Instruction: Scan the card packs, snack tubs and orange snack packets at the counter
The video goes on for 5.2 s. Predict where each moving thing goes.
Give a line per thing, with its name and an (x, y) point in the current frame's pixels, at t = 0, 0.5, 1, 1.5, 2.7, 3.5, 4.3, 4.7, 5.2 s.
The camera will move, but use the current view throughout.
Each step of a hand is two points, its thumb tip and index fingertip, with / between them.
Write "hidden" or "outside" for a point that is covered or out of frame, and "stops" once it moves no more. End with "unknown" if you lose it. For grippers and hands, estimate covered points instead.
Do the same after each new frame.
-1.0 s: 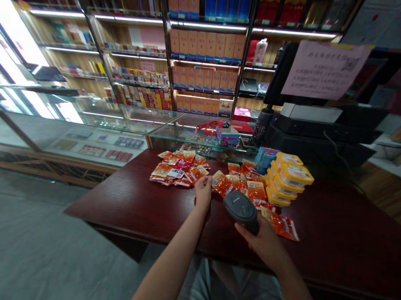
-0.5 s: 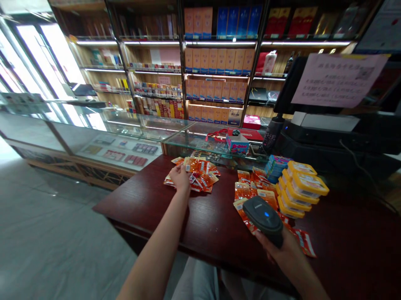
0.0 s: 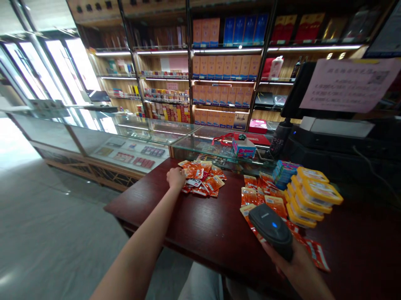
dark gray barcode scanner: (271, 229) (292, 223) (301, 229) (263, 223) (275, 222) (265, 220) (281, 220) (279, 219) (259, 207)
orange snack packet: (249, 217) (249, 217) (249, 217) (240, 192) (230, 181) (200, 163) hidden hidden hidden
orange snack packet: (249, 197) (249, 197) (249, 197) (249, 197) (249, 197) (249, 197) (249, 197) (251, 191) (234, 183)
left hand: (183, 171)/(183, 171) (216, 184)/(217, 180) (244, 204)/(241, 207) (227, 185)/(224, 190) (214, 177)/(211, 180) (194, 161)/(194, 159) (244, 195)/(242, 183) (250, 204)/(242, 186) (239, 194)/(231, 181)
right hand: (263, 241)/(265, 237) (279, 232)/(283, 237) (288, 237)/(290, 239) (257, 235)/(261, 232) (269, 224)/(262, 223) (264, 229)/(256, 228) (277, 220)/(270, 219) (276, 220)/(269, 221) (250, 213)/(252, 215)

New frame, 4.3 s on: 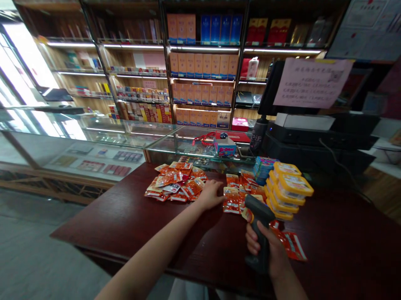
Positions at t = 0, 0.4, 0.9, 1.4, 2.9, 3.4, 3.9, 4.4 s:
dark gray barcode scanner: (260, 222) (258, 221) (238, 211) (238, 210) (251, 216) (260, 213) (257, 214) (249, 203)
orange snack packet: (231, 199) (229, 194) (213, 188) (212, 188) (199, 172) stops
orange snack packet: (232, 181) (232, 181) (232, 181) (232, 181) (232, 181) (233, 179) (225, 182) (222, 182)
left hand: (226, 198)/(223, 185) (232, 206)/(223, 188) (220, 198)/(212, 184) (220, 198)/(212, 184) (205, 181)/(206, 179) (234, 183)/(224, 182) (224, 185)/(220, 187) (219, 193)/(215, 195)
right hand: (256, 222)/(250, 222) (255, 223)/(249, 224) (229, 220)/(232, 220) (229, 217)/(233, 221) (249, 220)/(242, 218) (259, 215)/(250, 214) (254, 216)/(247, 216) (239, 206)/(240, 211)

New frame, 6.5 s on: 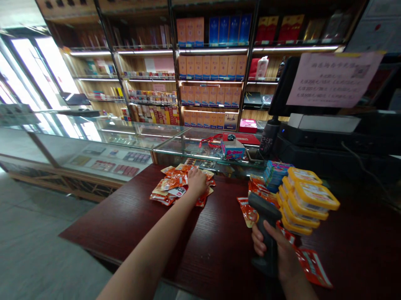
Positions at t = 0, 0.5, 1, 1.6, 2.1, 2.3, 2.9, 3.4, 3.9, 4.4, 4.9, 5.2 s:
dark gray barcode scanner: (266, 220) (268, 219) (277, 219) (276, 219) (261, 216) (258, 213) (264, 218) (264, 220) (263, 221) (270, 220) (297, 228) (296, 226)
orange snack packet: (246, 210) (246, 210) (249, 205) (234, 202) (229, 190) (228, 189) (228, 190) (197, 163) (181, 171) hidden hidden hidden
orange snack packet: hidden hidden hidden (254, 206) (254, 206) (254, 206) (254, 206) (254, 206) (254, 206) (254, 206) (267, 214) (263, 211)
left hand: (212, 182)/(205, 180) (210, 179)/(205, 176) (254, 218)/(245, 198) (232, 196)/(224, 191) (231, 199)/(226, 190) (230, 198)/(225, 193) (228, 199)/(224, 194) (196, 171)/(191, 169) (179, 173)/(174, 171) (213, 181)/(212, 177) (268, 222)/(260, 202) (262, 220)/(255, 205)
right hand: (263, 221)/(257, 221) (265, 222)/(257, 221) (275, 220)/(266, 219) (274, 220)/(265, 218) (253, 219)/(249, 216) (247, 217)/(248, 220) (257, 218)/(253, 219) (257, 223)/(255, 223) (257, 224)/(254, 224) (263, 220)/(261, 222) (283, 232)/(283, 231) (281, 231)/(280, 228)

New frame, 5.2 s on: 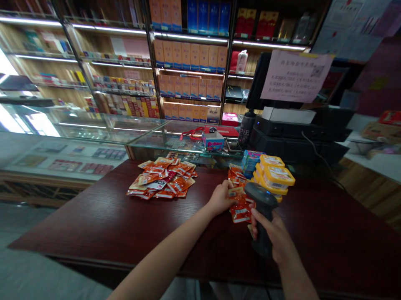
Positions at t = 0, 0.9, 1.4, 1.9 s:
dark gray barcode scanner: (262, 204) (227, 208) (240, 206) (240, 208)
orange snack packet: (237, 195) (206, 191) (206, 193) (176, 170)
left hand: (238, 204)/(232, 191) (209, 191)/(203, 178) (207, 189)/(200, 178) (175, 164)/(172, 161)
right hand: (250, 209)/(251, 207) (217, 217)/(224, 221) (237, 207)/(233, 210) (237, 209)/(232, 212)

